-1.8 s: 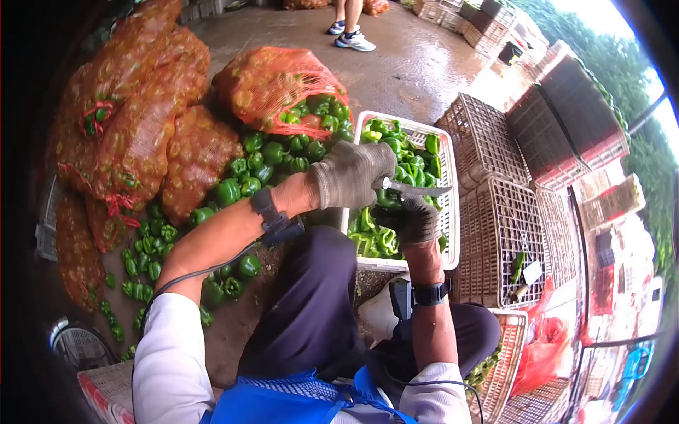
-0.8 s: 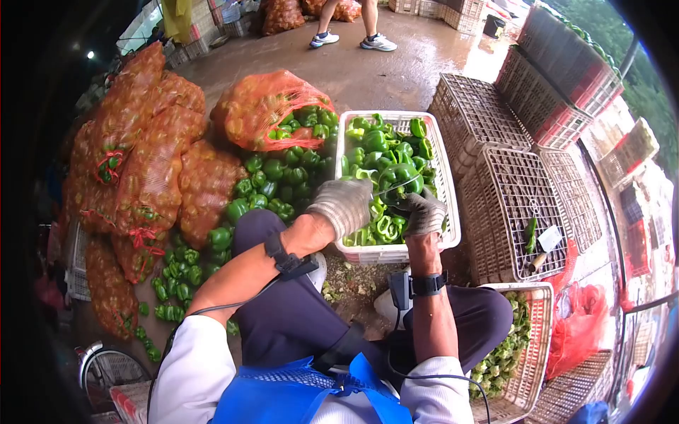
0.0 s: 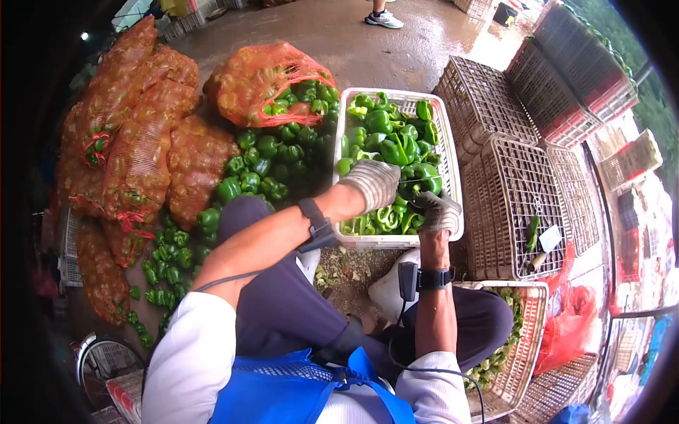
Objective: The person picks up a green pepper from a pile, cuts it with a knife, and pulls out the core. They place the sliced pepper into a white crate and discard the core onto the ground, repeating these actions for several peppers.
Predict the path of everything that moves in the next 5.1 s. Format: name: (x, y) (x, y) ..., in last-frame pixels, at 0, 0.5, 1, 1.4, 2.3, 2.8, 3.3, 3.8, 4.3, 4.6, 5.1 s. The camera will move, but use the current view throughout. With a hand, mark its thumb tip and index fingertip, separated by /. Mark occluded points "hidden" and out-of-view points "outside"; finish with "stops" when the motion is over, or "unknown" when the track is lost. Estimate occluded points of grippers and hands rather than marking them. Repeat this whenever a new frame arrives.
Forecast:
curved knife: (406, 181) (414, 178) (398, 173) (401, 149) (400, 156) (401, 151) (407, 163) (400, 153) (399, 150) (381, 175) (386, 189)
green bell pepper: (420, 181) (425, 185) (420, 185) (420, 180) (414, 180) (411, 182) (411, 184) (407, 184) (401, 195) (407, 184) (413, 180)
left hand: (385, 186)/(385, 180) (396, 182)/(392, 181) (382, 189)/(379, 186) (413, 164)/(408, 169) (411, 183)/(401, 174) (400, 179)/(399, 163) (396, 183)/(397, 159) (392, 183)/(389, 165) (396, 177)/(390, 172) (385, 194)/(375, 181) (370, 204)/(367, 194)
right hand: (424, 192)/(422, 182) (417, 200)/(421, 191) (426, 197)/(426, 182) (420, 195)/(421, 171) (411, 174)/(424, 165) (411, 185)/(407, 183) (411, 180)/(401, 192) (386, 201)/(389, 201) (412, 182)/(404, 178) (416, 183)/(406, 175) (423, 178)/(414, 172)

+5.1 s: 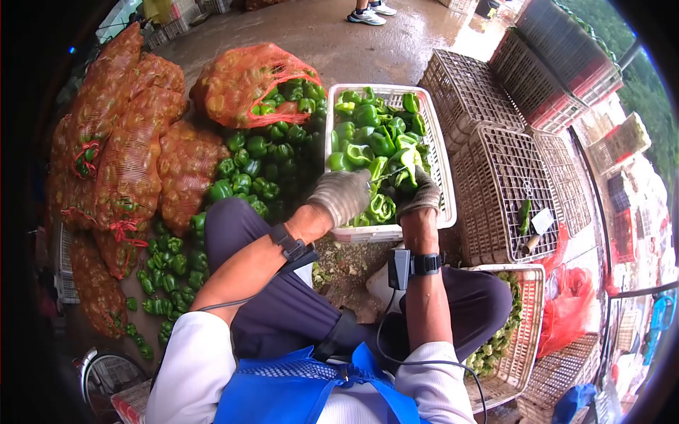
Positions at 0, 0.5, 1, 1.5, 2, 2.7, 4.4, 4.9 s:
curved knife: (379, 178) (378, 178) (388, 188) (388, 192) (369, 138) (385, 157) (392, 78) (243, 145)
green bell pepper: (404, 169) (403, 170) (415, 168) (413, 169) (410, 162) (386, 181) hidden hidden
left hand: (364, 193)/(361, 184) (362, 196)/(358, 194) (368, 201)/(366, 191) (367, 203)/(366, 198) (377, 171)/(369, 167) (382, 180)/(372, 163) (387, 97)/(377, 84) (250, 159)/(245, 156)
right hand: (415, 166)/(405, 160) (409, 168)/(403, 166) (422, 163)/(416, 159) (423, 164)/(413, 162) (417, 164)/(419, 156) (381, 183)/(374, 185) (462, 165)/(448, 162) (526, 204)/(516, 200)

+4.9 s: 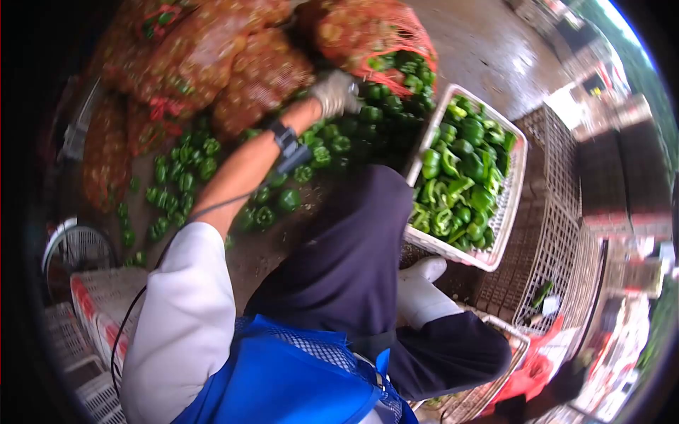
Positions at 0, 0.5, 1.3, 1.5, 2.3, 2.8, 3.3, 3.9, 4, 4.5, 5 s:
curved knife: (358, 93) (297, 186) (303, 192) (301, 188) (294, 171) (499, 147) (511, 309) (478, 218) (476, 220) (463, 231) (466, 231)
large green bell pepper: (289, 199) (289, 199) (288, 209) (288, 211) (298, 176) (541, 257) (569, 357) (548, 299) (544, 294) (526, 273) (531, 276)
left hand: (358, 111)/(352, 104) (291, 194)/(287, 189) (298, 204)/(291, 196) (295, 217)/(292, 211) (310, 192)/(309, 180) (478, 209)/(493, 167) (516, 284)/(548, 288) (464, 221)/(484, 212) (462, 220)/(480, 213) (445, 233)/(452, 224) (449, 234)/(453, 225)
right hand: (568, 299)/(562, 291) (539, 309)/(534, 304) (543, 283)/(537, 278) (533, 260)/(527, 257) (509, 237)/(506, 231) (504, 237)/(491, 207) (540, 280)/(523, 257) (502, 263)/(495, 228) (497, 260)/(493, 229) (488, 251)/(497, 231) (489, 250)/(498, 231)

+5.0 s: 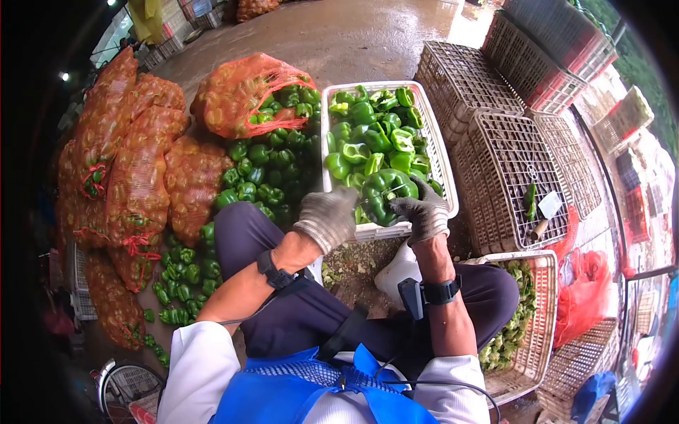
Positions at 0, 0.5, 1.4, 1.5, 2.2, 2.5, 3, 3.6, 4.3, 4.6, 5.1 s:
curved knife: (364, 199) (386, 194) (381, 175) (369, 158) (364, 158) (369, 158) (383, 167) (370, 158) (357, 154) (354, 151) (341, 152)
large green bell pepper: (389, 196) (400, 187) (375, 199) (377, 192) (377, 179) (380, 176) (387, 175) (382, 181) (381, 183) (380, 181) (367, 185)
left hand: (349, 212)/(348, 202) (371, 201)/(369, 194) (364, 184)/(363, 186) (367, 176)/(365, 180) (385, 173)/(389, 164) (386, 179)/(388, 169) (384, 183)/(379, 169) (366, 177)/(367, 169) (360, 175)/(358, 172) (359, 163)/(361, 166) (340, 162)/(346, 133)
right hand: (392, 201)/(405, 178) (401, 197)/(427, 175) (387, 203)/(393, 177) (392, 200)/(399, 172) (397, 174)/(406, 165) (393, 174)/(401, 168) (397, 174)/(397, 179) (388, 196)/(389, 203) (380, 200)/(385, 187) (378, 207)/(382, 178) (374, 219)/(377, 198)

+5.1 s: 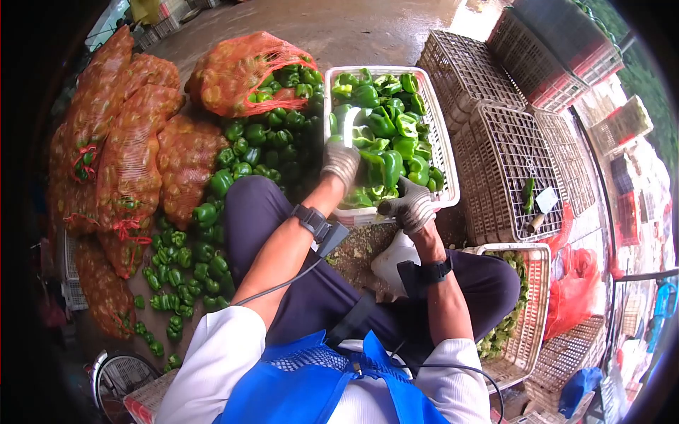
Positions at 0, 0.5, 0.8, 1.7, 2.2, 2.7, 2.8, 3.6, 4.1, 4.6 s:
curved knife: (348, 134) (345, 128) (388, 143) (401, 169) (361, 134) (384, 143) (401, 160) (426, 168) (387, 108) (247, 169)
large green bell pepper: (380, 167) (385, 148) (402, 149) (402, 149) hidden hidden hidden hidden hidden hidden
pale pepper core: hidden (401, 191) (400, 183) (404, 191) (407, 175) (444, 188) (509, 182) hidden hidden hidden
left hand: (346, 144)/(354, 115) (366, 146)/(363, 147) (402, 156)/(395, 161) (402, 194)/(400, 177) (385, 162)/(379, 147) (403, 175)/(398, 164) (398, 189)/(397, 175) (425, 194)/(420, 182) (377, 133)/(369, 126) (252, 186)/(244, 183)
right hand: (382, 203)/(385, 182) (393, 195)/(401, 185) (413, 175)/(410, 175) (411, 183)/(413, 193) (409, 169)/(411, 162) (451, 182)/(446, 179) (516, 207)/(510, 199) (525, 328)/(520, 327) (567, 257)/(565, 249) (332, 193)/(330, 188)

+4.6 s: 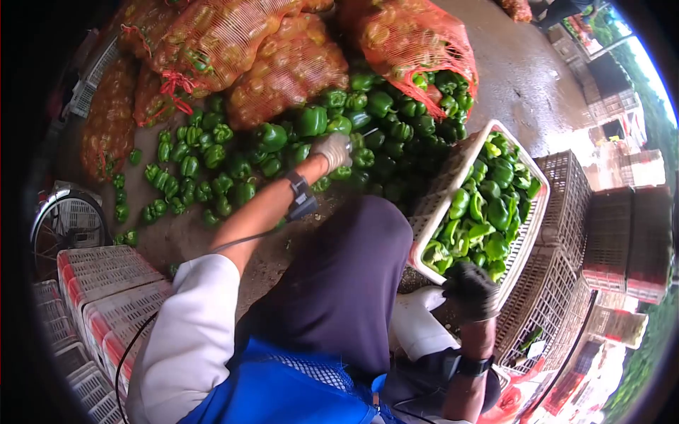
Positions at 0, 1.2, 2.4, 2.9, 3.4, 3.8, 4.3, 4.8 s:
curved knife: (359, 139) (449, 145) (512, 291) (509, 281) (502, 267) (525, 252) (532, 255) (520, 275)
light green bell pepper: hidden (442, 179) (538, 304) (519, 290) (522, 288) (537, 299) (527, 286) (517, 283)
left hand: (350, 159)/(344, 149) (433, 191)/(445, 163) (496, 309)/(499, 291) (496, 286)/(490, 280) (487, 278)/(483, 265) (517, 283)/(506, 280) (531, 280)/(521, 278) (520, 297)/(505, 277)
right hand: (459, 280)/(458, 271) (462, 227)/(440, 218) (538, 321)/(543, 295) (522, 301)/(521, 287) (524, 301)/(526, 286) (538, 320)/(545, 288) (522, 303)/(536, 279) (515, 285)/(521, 274)

